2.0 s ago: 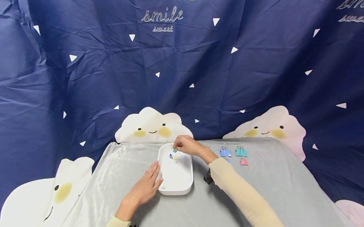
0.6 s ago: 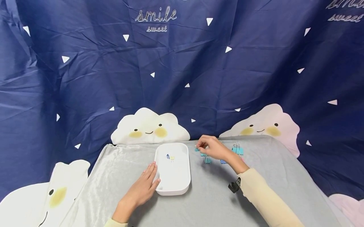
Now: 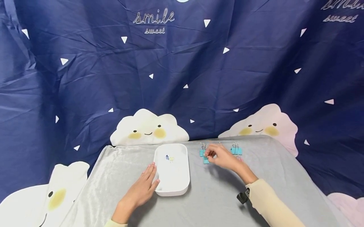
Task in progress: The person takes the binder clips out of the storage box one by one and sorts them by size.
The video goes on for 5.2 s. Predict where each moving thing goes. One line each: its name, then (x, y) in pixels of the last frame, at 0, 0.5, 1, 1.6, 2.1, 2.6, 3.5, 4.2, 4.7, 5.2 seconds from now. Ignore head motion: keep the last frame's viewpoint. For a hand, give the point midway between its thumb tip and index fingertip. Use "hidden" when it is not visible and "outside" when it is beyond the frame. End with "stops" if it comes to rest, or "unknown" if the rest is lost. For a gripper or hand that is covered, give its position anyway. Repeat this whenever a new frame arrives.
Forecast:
small teal binder clip: (205, 156) (210, 164) (209, 168) (207, 171) (207, 171) (207, 171) (208, 171) (208, 171) hidden hidden
right hand: (211, 157) (216, 163) (214, 166) (213, 168) (215, 169) (215, 169) (201, 158) (183, 153) (175, 149) (171, 149)

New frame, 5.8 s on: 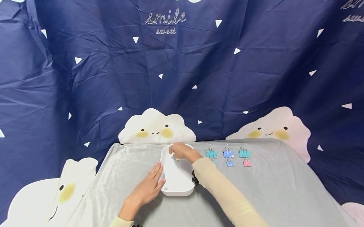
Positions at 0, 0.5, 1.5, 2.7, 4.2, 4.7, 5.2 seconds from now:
small blue binder clip: (173, 157) (174, 158) (175, 160) (182, 157) (220, 157) (231, 164) (235, 169)
right hand: (177, 156) (181, 160) (179, 158) (186, 154) (225, 157) (237, 163) (241, 167)

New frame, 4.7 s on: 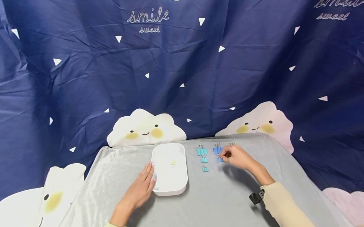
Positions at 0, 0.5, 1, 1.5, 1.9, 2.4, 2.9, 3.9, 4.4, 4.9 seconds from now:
small blue binder clip: (220, 160) (224, 164) (224, 168) (223, 169) (222, 169) (221, 169) (221, 169) (221, 169) hidden hidden
right hand: (226, 158) (230, 163) (231, 166) (229, 168) (227, 168) (228, 167) (226, 160) (193, 151) (181, 151) (177, 155)

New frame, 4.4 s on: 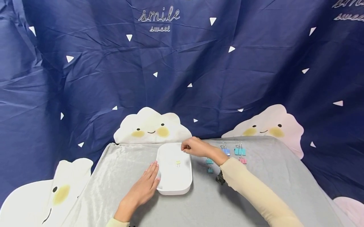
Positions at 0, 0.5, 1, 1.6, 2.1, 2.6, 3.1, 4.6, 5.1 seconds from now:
small yellow binder clip: (178, 163) (178, 163) (178, 163) (178, 165) (180, 165) (180, 164) (182, 159) (214, 154) (225, 157)
right hand: (187, 151) (183, 155) (181, 163) (183, 166) (185, 164) (184, 162) (186, 158) (219, 152) (232, 155)

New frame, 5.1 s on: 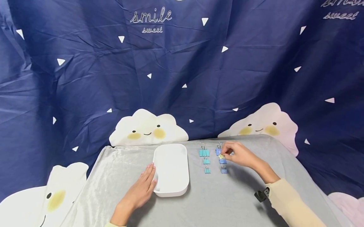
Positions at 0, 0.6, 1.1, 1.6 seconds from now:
small yellow binder clip: (221, 156) (235, 164) (239, 169) (241, 170)
right hand: (227, 155) (242, 163) (246, 168) (247, 170)

